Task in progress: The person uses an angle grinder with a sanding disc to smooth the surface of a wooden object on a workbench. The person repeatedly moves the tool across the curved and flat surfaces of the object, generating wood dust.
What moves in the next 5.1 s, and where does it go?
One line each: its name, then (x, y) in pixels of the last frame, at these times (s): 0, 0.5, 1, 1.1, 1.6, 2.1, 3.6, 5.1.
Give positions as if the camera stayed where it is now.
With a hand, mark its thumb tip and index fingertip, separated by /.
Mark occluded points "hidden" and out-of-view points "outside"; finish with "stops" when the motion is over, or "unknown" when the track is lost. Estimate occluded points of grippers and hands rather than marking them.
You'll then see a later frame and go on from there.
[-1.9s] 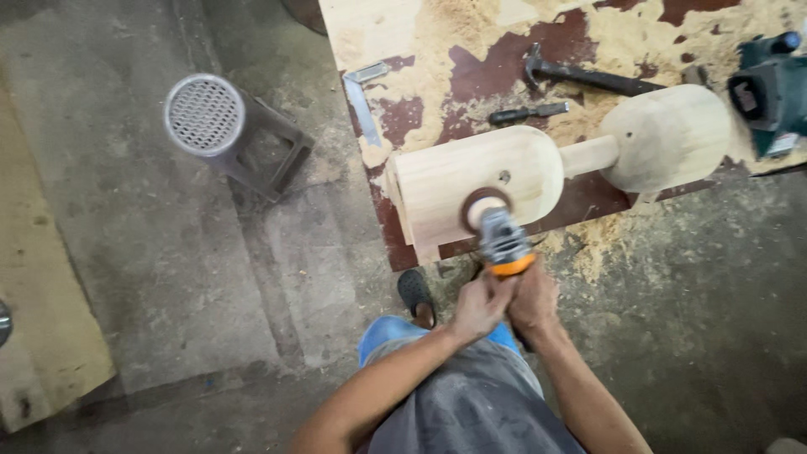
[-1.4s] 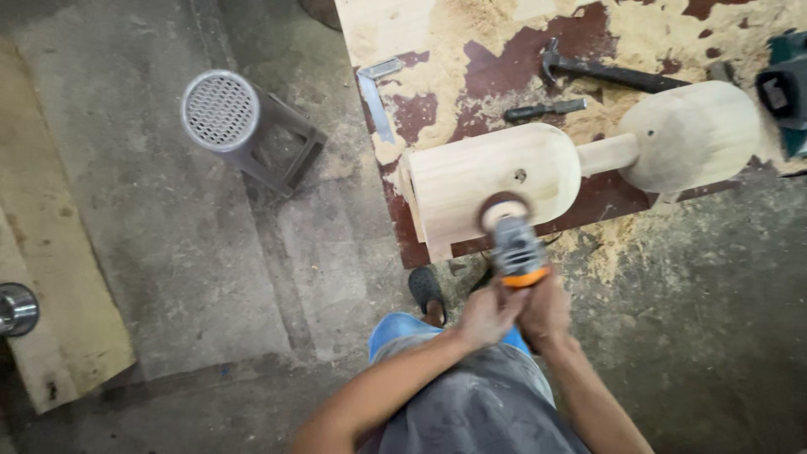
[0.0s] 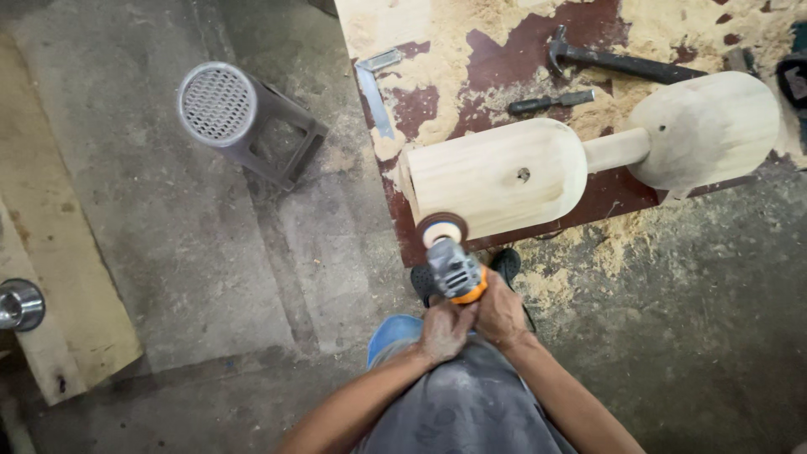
orange and grey angle grinder with sanding disc: (459, 277) (585, 253) (456, 280) (479, 275) (657, 264) (725, 291) (720, 216) (492, 207)
pale dumbbell-shaped wooden piece: (580, 160) (580, 160) (580, 160) (580, 160) (580, 160) (546, 145) (586, 158) (586, 158)
left hand: (474, 306)/(469, 298) (577, 288)/(554, 273) (470, 307)/(465, 312) (490, 307)/(486, 307) (597, 273)/(595, 251) (576, 152)/(578, 122) (667, 283)/(631, 250) (498, 230)/(515, 230)
right hand: (455, 298)/(478, 265) (559, 263)/(583, 254) (455, 299)/(476, 267) (473, 296)/(501, 266) (626, 267)/(668, 268) (696, 296)/(730, 305) (689, 223)/(696, 212) (482, 231)/(519, 223)

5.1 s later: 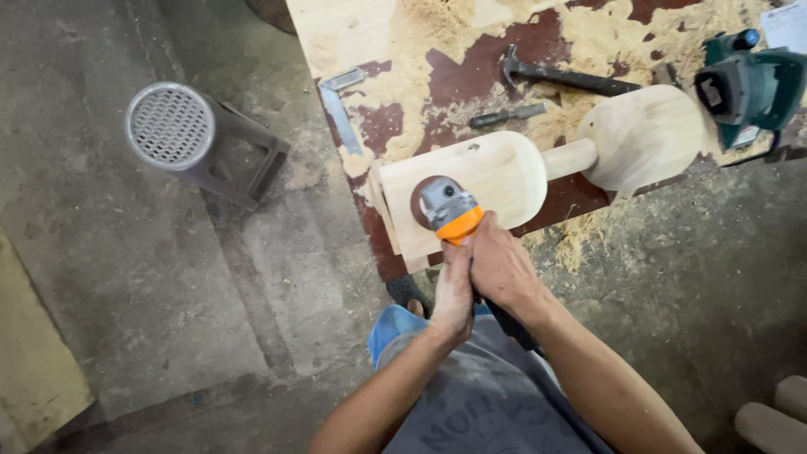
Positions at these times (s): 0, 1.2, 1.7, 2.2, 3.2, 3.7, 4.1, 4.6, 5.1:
orange and grey angle grinder with sanding disc: (456, 218) (482, 222) (495, 227) (475, 224) (467, 243) (549, 227) (428, 257) (575, 219) (428, 240)
left hand: (464, 241)/(479, 239) (488, 249)/(499, 240) (502, 258)/(502, 246) (485, 253)/(488, 236) (476, 273)/(483, 260) (551, 256)/(549, 241) (439, 284)/(445, 266) (572, 247)/(565, 241) (442, 268)/(445, 252)
right hand: (449, 243)/(483, 232) (476, 249)/(504, 232) (492, 245)/(512, 232) (497, 232)/(498, 241) (485, 244)/(481, 256) (533, 247)/(550, 232) (433, 272)/(448, 256) (555, 239)/(585, 233) (437, 253)/(453, 244)

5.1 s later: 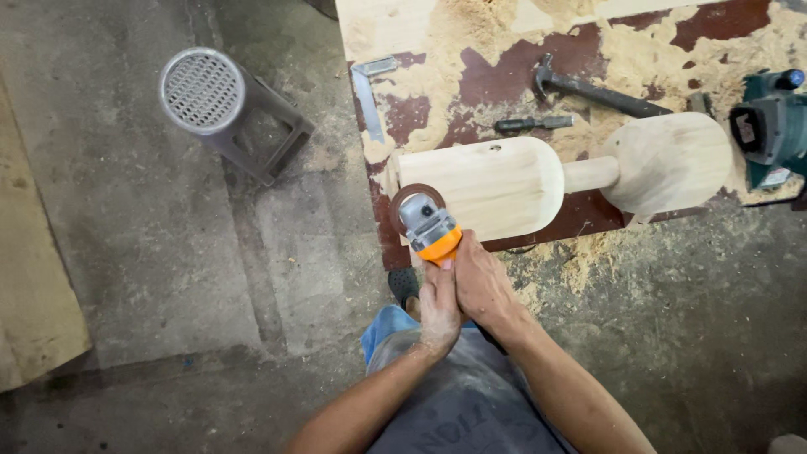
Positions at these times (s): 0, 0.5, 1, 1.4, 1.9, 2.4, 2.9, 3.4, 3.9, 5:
orange and grey angle grinder with sanding disc: (435, 237) (590, 229) (437, 264) (558, 245) (436, 270) (540, 248) (456, 267) (527, 262) (469, 261) (454, 268)
left hand: (446, 266)/(450, 252) (581, 259)/(569, 250) (448, 293)/(458, 302) (556, 273)/(553, 268) (447, 299)/(450, 303) (544, 274)/(552, 279) (466, 296)/(464, 318) (526, 291)/(529, 285) (479, 293)/(474, 312) (461, 297)/(460, 307)
right hand: (443, 250)/(459, 245) (569, 243)/(592, 243) (438, 281)/(458, 259) (555, 259)/(564, 262) (431, 293)/(459, 271) (541, 268)/(552, 267) (446, 296)/(480, 274) (510, 285)/(542, 276) (463, 287)/(491, 271) (443, 296)/(474, 277)

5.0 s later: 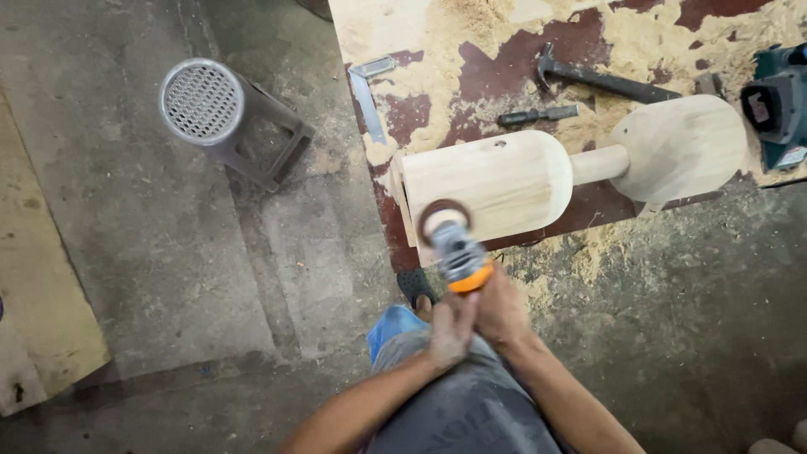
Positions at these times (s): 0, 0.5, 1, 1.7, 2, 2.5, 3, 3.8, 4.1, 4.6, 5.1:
orange and grey angle grinder with sanding disc: (464, 266) (524, 256) (490, 261) (603, 237) (491, 266) (515, 260) (591, 247) (655, 219) (637, 214) (710, 197) (676, 194)
left hand: (472, 296)/(472, 305) (527, 291)/(525, 296) (500, 296)/(491, 316) (593, 271)/(579, 286) (498, 301)/(494, 316) (519, 293)/(513, 296) (602, 283)/(604, 274) (667, 249)/(658, 252) (649, 242)/(642, 246) (734, 223)/(725, 226) (695, 219)/(681, 234)
right hand: (454, 296)/(484, 274) (513, 279)/(541, 271) (482, 290)/(509, 268) (579, 255)/(603, 251) (479, 291)/(511, 276) (500, 282)/(535, 266) (569, 273)/(599, 265) (664, 247)/(682, 228) (651, 240)/(663, 222) (692, 223)/(717, 213) (678, 216)/(693, 211)

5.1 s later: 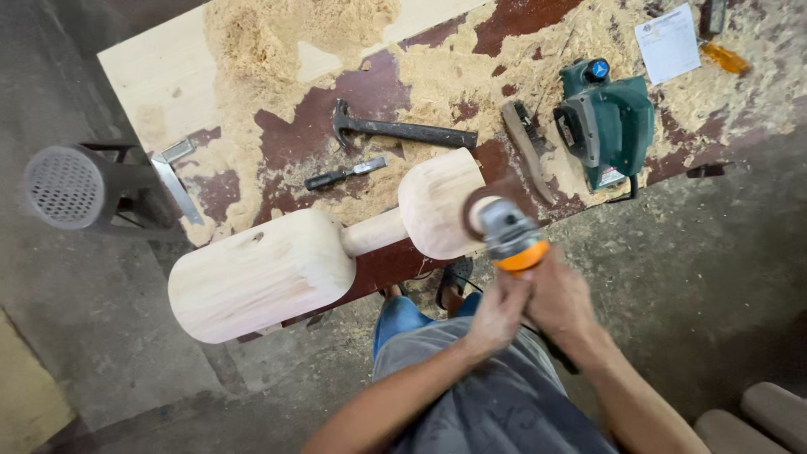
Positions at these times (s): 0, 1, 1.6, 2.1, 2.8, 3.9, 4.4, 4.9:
orange and grey angle grinder with sanding disc: (516, 243) (556, 230) (517, 224) (463, 225) (482, 202) (477, 280) (487, 292) (526, 281)
left hand: (525, 276)/(529, 285) (563, 263)/(570, 263) (529, 250)/(533, 271) (478, 254)/(487, 260) (508, 233)/(506, 222) (493, 311)/(491, 331) (504, 331)/(492, 349) (533, 316)/(523, 332)
right hand: (508, 273)/(539, 260) (538, 260)/(578, 250) (511, 252)/(543, 243) (461, 252)/(494, 239) (473, 229)/(514, 213) (467, 313)/(507, 282) (483, 322)/(512, 296) (508, 305)/(545, 287)

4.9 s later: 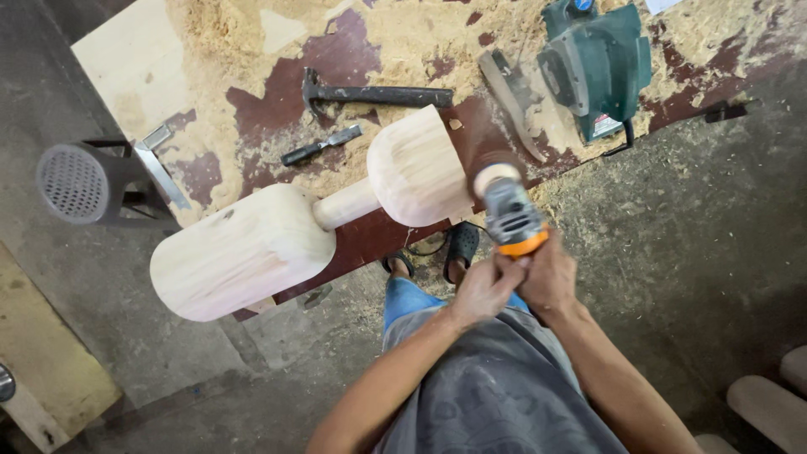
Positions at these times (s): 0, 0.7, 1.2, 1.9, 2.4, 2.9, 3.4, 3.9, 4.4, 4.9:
orange and grey angle grinder with sanding disc: (517, 228) (455, 233) (447, 237) (509, 235) (472, 242) (441, 240) (516, 228) (434, 262) (476, 258) (492, 253)
left hand: (522, 264)/(515, 282) (473, 263)/(468, 286) (460, 268)/(465, 280) (518, 274)/(501, 290) (485, 278)/(478, 298) (461, 271)/(458, 294) (520, 267)/(508, 280) (453, 289)/(448, 312) (487, 293)/(480, 293) (499, 286)/(485, 288)
right hand: (498, 255)/(541, 234) (453, 268)/(483, 243) (452, 268)/(477, 239) (499, 265)/(535, 243) (479, 275)/(502, 251) (445, 273)/(474, 241) (500, 257)/(541, 237) (444, 285)/(462, 251) (468, 276)/(500, 256) (477, 273)/(510, 247)

